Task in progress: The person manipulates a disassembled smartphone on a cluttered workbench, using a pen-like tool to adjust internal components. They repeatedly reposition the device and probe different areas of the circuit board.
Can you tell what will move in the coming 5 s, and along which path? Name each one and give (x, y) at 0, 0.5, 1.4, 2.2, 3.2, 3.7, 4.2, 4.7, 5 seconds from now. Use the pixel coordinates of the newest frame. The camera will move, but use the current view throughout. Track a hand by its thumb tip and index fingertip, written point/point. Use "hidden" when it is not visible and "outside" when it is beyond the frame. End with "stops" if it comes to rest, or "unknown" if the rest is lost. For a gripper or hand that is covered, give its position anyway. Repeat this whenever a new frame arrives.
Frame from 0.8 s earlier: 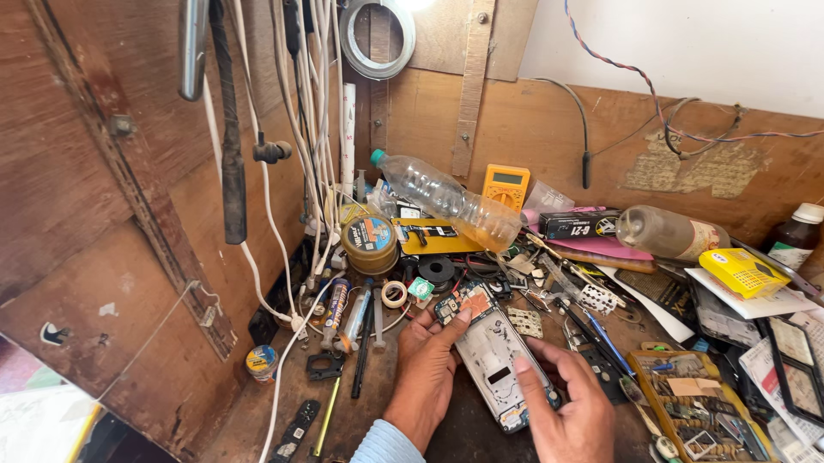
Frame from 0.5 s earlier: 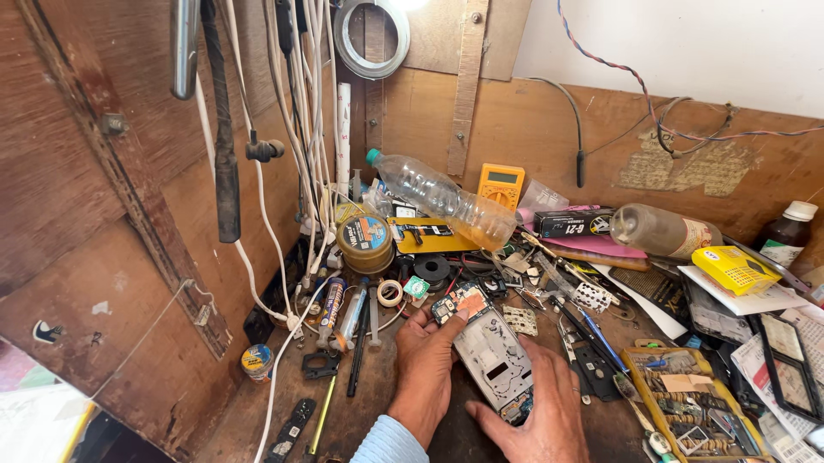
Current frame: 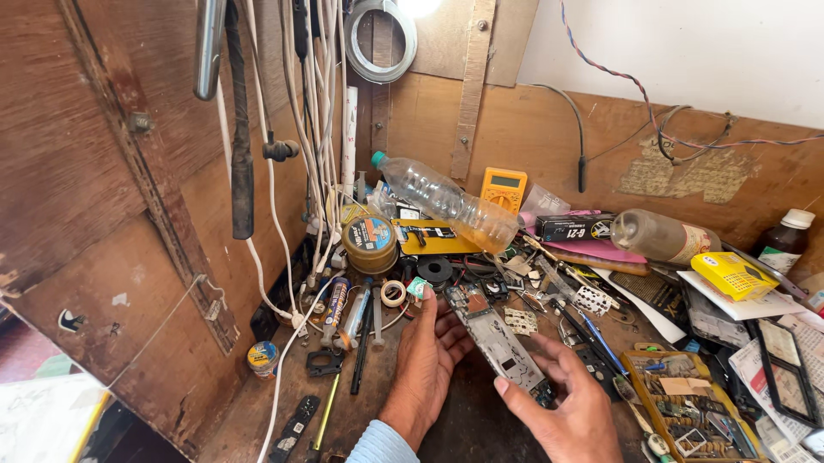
disassembled smartphone frame: (498, 346) (497, 349) (494, 359) (489, 372) (489, 370) (490, 373) (493, 369) (490, 348) (504, 358)
left hand: (425, 288)/(456, 299) (443, 294)/(465, 290) (470, 323)/(464, 300) (476, 331)/(469, 305) (478, 327)/(470, 300) (476, 328)/(470, 300) (445, 294)/(474, 305) (446, 297)/(469, 287) (450, 291)/(467, 289)
right hand: (501, 379)/(539, 336) (496, 378)/(539, 341) (491, 407)/(540, 337) (608, 369)/(614, 366) (576, 373)/(578, 365) (495, 408)/(537, 353) (484, 415)/(528, 353) (516, 399)/(527, 349) (538, 387)/(524, 359)

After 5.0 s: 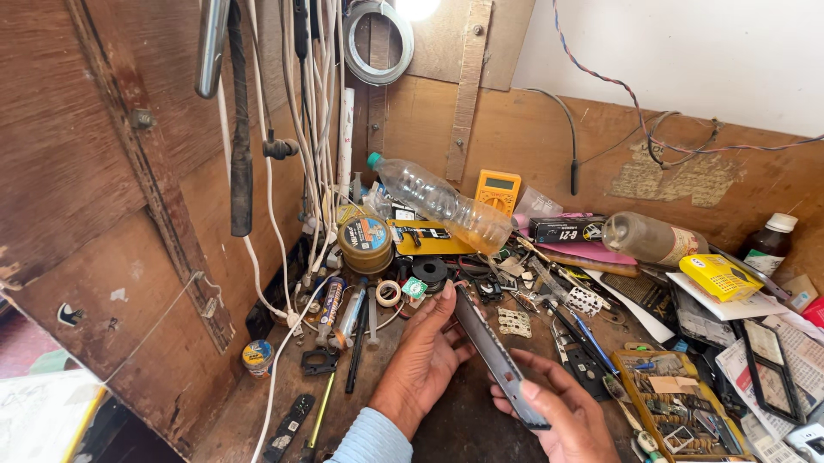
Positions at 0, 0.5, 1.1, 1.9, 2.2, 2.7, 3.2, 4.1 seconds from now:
left hand: (445, 290)/(461, 289) (471, 314)/(464, 289) (466, 315)/(449, 289) (469, 319)/(463, 292) (461, 317)/(456, 292) (463, 317)/(453, 292) (471, 315)/(455, 307) (464, 324)/(439, 296)
right hand: (531, 385)/(517, 358) (563, 365)/(510, 364) (553, 365)/(530, 360) (553, 369)/(533, 368) (575, 367)/(549, 362) (497, 418)/(546, 358) (502, 421)/(561, 369) (615, 451)/(616, 414)

